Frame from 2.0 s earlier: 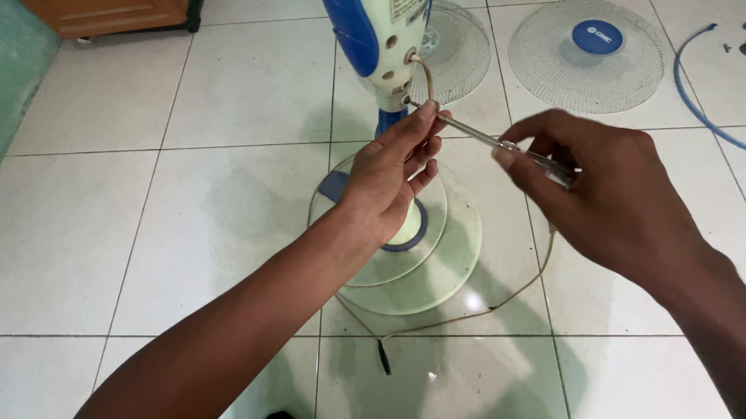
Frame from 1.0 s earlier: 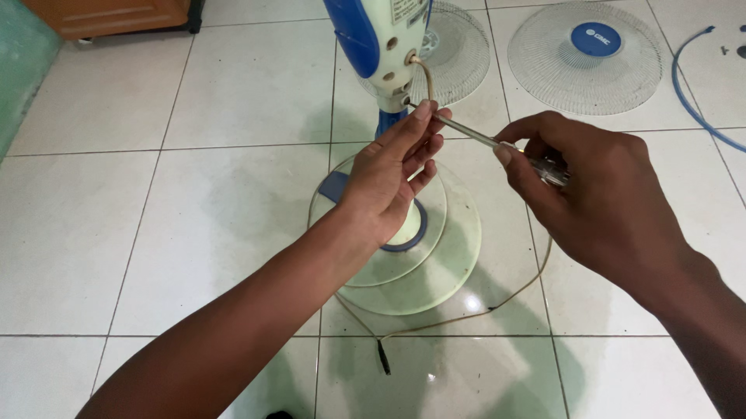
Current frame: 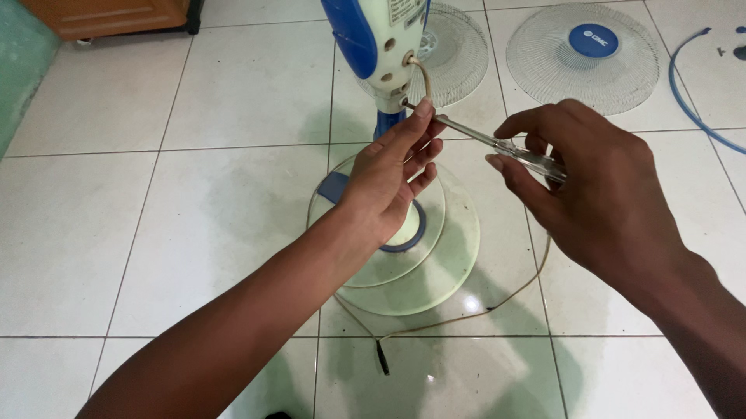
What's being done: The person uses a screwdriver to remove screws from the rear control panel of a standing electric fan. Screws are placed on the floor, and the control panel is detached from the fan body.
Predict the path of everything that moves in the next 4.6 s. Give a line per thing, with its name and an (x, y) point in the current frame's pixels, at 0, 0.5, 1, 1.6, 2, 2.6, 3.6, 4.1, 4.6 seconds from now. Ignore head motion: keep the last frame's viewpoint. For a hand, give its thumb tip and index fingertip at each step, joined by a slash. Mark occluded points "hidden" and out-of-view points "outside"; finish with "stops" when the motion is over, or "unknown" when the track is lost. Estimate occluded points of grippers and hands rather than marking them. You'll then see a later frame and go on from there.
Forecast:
clear-handled screwdriver: (490, 142) (490, 144) (491, 143) (490, 147) (496, 142) (502, 133) (494, 144) stops
left hand: (424, 109)/(432, 123) (428, 112)/(441, 114) (400, 109)/(416, 110) (398, 128)/(411, 115) (414, 108)/(426, 106) (415, 109)/(424, 108) (407, 117)/(418, 114) (408, 119)/(419, 117) (427, 115)/(436, 117)
right hand: (499, 165)/(510, 136) (500, 161)/(512, 147) (500, 162)/(516, 145) (497, 165)/(514, 147) (506, 162)/(524, 149) (512, 155)/(533, 141) (506, 162)/(520, 149) (505, 162)/(516, 151) (503, 166)/(523, 140)

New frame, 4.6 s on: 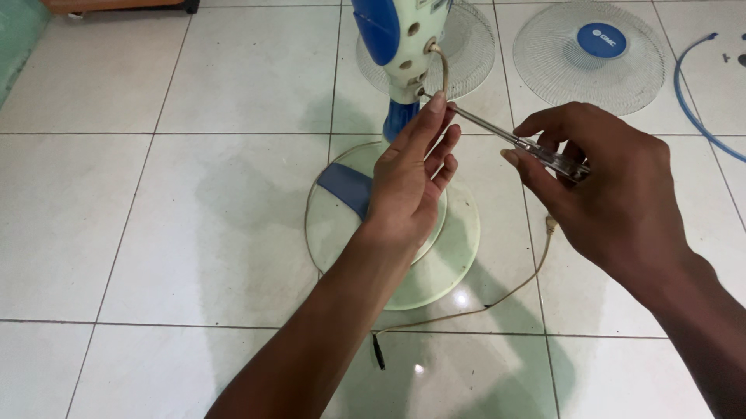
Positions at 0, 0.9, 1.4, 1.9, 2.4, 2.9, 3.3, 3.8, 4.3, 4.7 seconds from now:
right hand: (512, 161)/(533, 135) (517, 159)/(520, 134) (523, 150)/(525, 137) (523, 151)/(527, 137) (522, 153)/(525, 137) (519, 151)/(523, 138) (518, 155)/(525, 134) (518, 158)/(518, 131) (520, 151)/(523, 136) (523, 153)/(520, 129)

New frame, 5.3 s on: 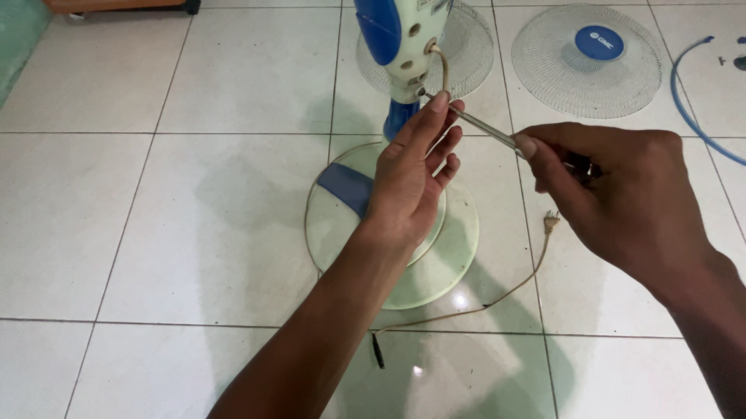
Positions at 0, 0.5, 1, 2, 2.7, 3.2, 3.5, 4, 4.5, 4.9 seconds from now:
clear-handled screwdriver: (509, 141) (507, 142) (507, 140) (528, 130) (535, 125) (533, 129) (529, 132) (533, 125) stops
left hand: (441, 104)/(449, 105) (440, 104)/(449, 106) (438, 104)/(447, 103) (424, 98)/(435, 100) (429, 99)/(436, 103) (426, 94)/(435, 102) (427, 94)/(433, 104) (435, 102)/(442, 107) (424, 92)/(433, 109) (427, 92)/(436, 99)
right hand: (526, 152)/(525, 141) (527, 154)/(524, 146) (523, 155)/(524, 140) (537, 147)/(548, 126) (544, 143)/(557, 119) (542, 145)/(552, 124) (536, 151)/(541, 123) (542, 142)/(550, 116) stops

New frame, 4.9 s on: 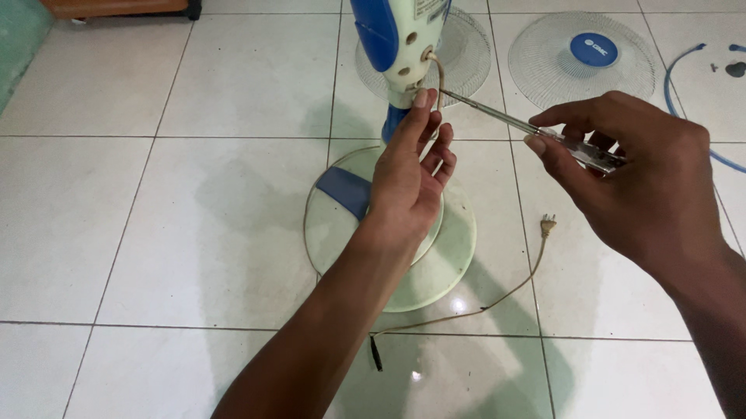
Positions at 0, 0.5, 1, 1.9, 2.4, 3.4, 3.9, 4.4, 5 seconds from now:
clear-handled screwdriver: (529, 128) (530, 126) (523, 133) (512, 140) stops
left hand: (424, 98)/(433, 106) (429, 99)/(440, 100) (425, 94)/(431, 113) (417, 106)/(430, 107) (424, 102)/(427, 120) (409, 114)/(427, 107) (420, 103)/(423, 119) (424, 105)/(427, 115) (423, 102)/(429, 117)
right hand: (538, 146)/(546, 122) (539, 141)/(552, 121) (538, 144)/(541, 132) (529, 154)/(529, 139) (523, 156)/(523, 141) (525, 151)/(521, 145) (519, 149)/(522, 136) (509, 156)/(519, 141) (515, 153)/(521, 142)

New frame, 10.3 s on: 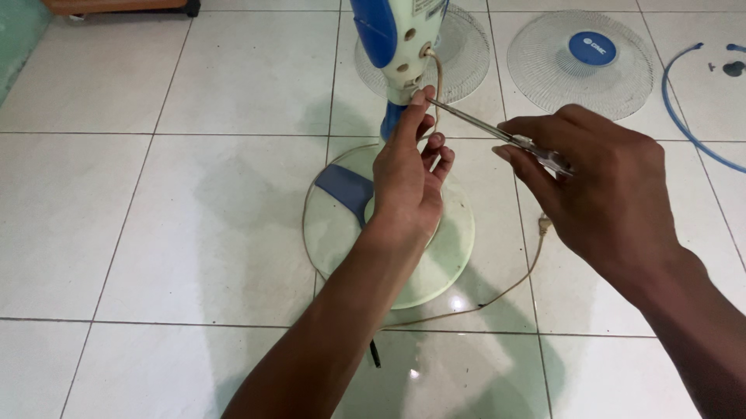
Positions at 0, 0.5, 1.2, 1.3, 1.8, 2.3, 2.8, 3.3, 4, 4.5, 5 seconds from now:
clear-handled screwdriver: (501, 135) (498, 137) (492, 135) (491, 135) (490, 135) (486, 136) (492, 135) stops
left hand: (421, 97)/(432, 96) (426, 92)/(429, 110) (422, 95)/(436, 94) (423, 95)/(437, 91) (425, 89)/(444, 91) (422, 93)/(448, 87) (423, 88)/(436, 100) (425, 96)/(428, 107) (427, 90)/(430, 107) (424, 94)/(440, 95) (420, 96)/(443, 85)
right hand: (504, 155)/(510, 129) (503, 156)/(510, 136) (496, 158)/(512, 142) (500, 152)/(507, 145) (500, 157)/(504, 145) (495, 153)/(499, 144) (499, 158)/(506, 137) (506, 158)/(503, 128) (505, 151)/(512, 144) (504, 153)/(508, 141) (500, 153)/(508, 140)

